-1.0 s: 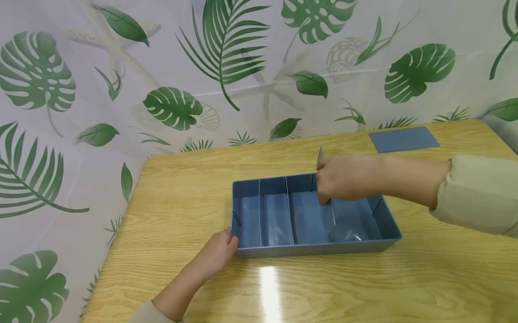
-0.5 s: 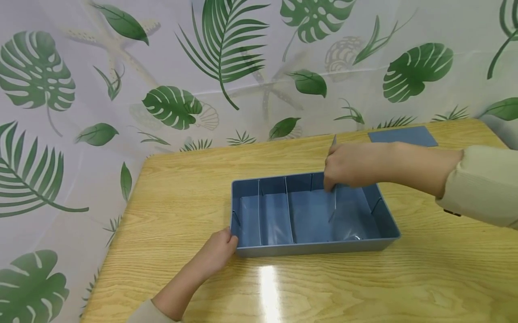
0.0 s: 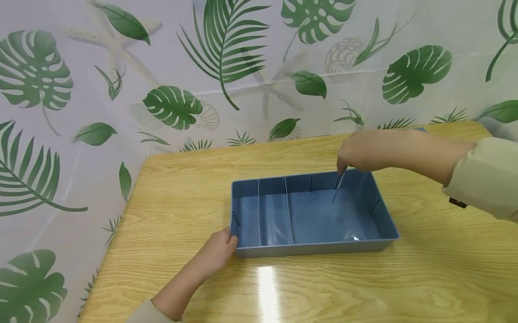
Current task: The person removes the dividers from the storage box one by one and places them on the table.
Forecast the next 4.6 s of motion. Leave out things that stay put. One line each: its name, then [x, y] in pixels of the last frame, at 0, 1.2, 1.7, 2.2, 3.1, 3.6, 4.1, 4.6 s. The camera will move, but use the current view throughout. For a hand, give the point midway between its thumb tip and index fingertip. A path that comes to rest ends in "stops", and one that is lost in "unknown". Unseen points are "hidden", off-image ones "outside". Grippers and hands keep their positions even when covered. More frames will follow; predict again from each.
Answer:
blue plastic divider: [342, 175] [383, 145] [392, 144] [400, 143] [404, 148] [403, 151] [402, 153] [402, 157]
right hand: [350, 170] [385, 143] unknown

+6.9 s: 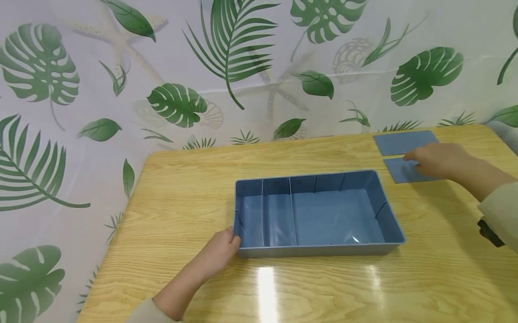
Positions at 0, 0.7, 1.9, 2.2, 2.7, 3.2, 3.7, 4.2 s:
right hand: [405, 164] [389, 166] [354, 174] [343, 179] [321, 187] [306, 197] [301, 203] [298, 211]

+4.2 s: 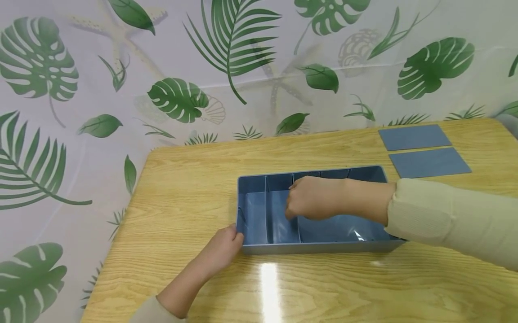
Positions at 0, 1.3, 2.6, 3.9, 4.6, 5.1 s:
blue plastic divider: [297, 214] [296, 211] [296, 204] [298, 196] [308, 203] [323, 199]
right hand: [302, 208] [305, 213] [303, 212] [307, 203] [320, 195] [333, 188]

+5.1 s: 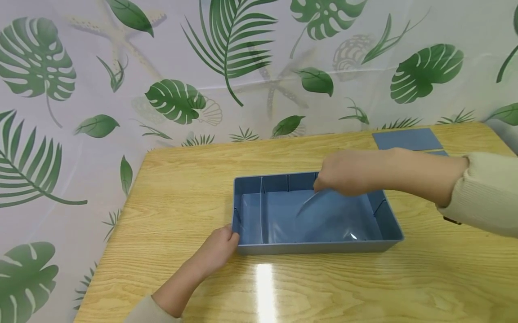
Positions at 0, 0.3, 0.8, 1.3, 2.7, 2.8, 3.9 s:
blue plastic divider: [317, 199] [332, 188] [355, 172] [382, 162] [425, 169] [426, 170] [424, 181]
right hand: [327, 188] [343, 181] [365, 170] [387, 161] [431, 169] [432, 170] [429, 180]

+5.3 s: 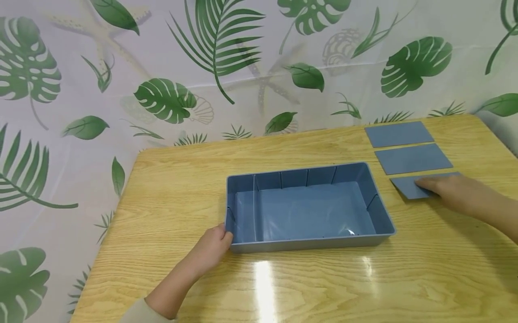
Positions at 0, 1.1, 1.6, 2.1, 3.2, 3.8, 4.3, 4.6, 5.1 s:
blue plastic divider: [421, 186] [433, 194] [420, 191] stops
right hand: [420, 186] [424, 189] [421, 185] [425, 185] [401, 178] [378, 177] [355, 176] [341, 178] [319, 181]

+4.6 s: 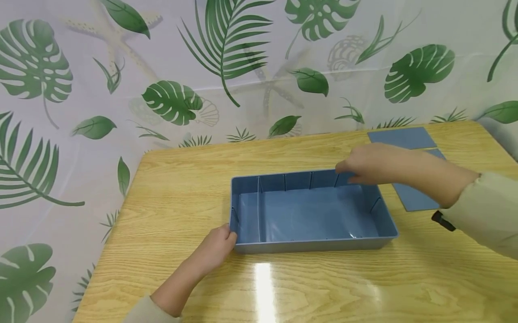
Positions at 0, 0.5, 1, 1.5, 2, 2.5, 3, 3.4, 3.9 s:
right hand: [345, 180] [323, 183] [305, 186] [285, 191] [268, 198] [267, 209] stops

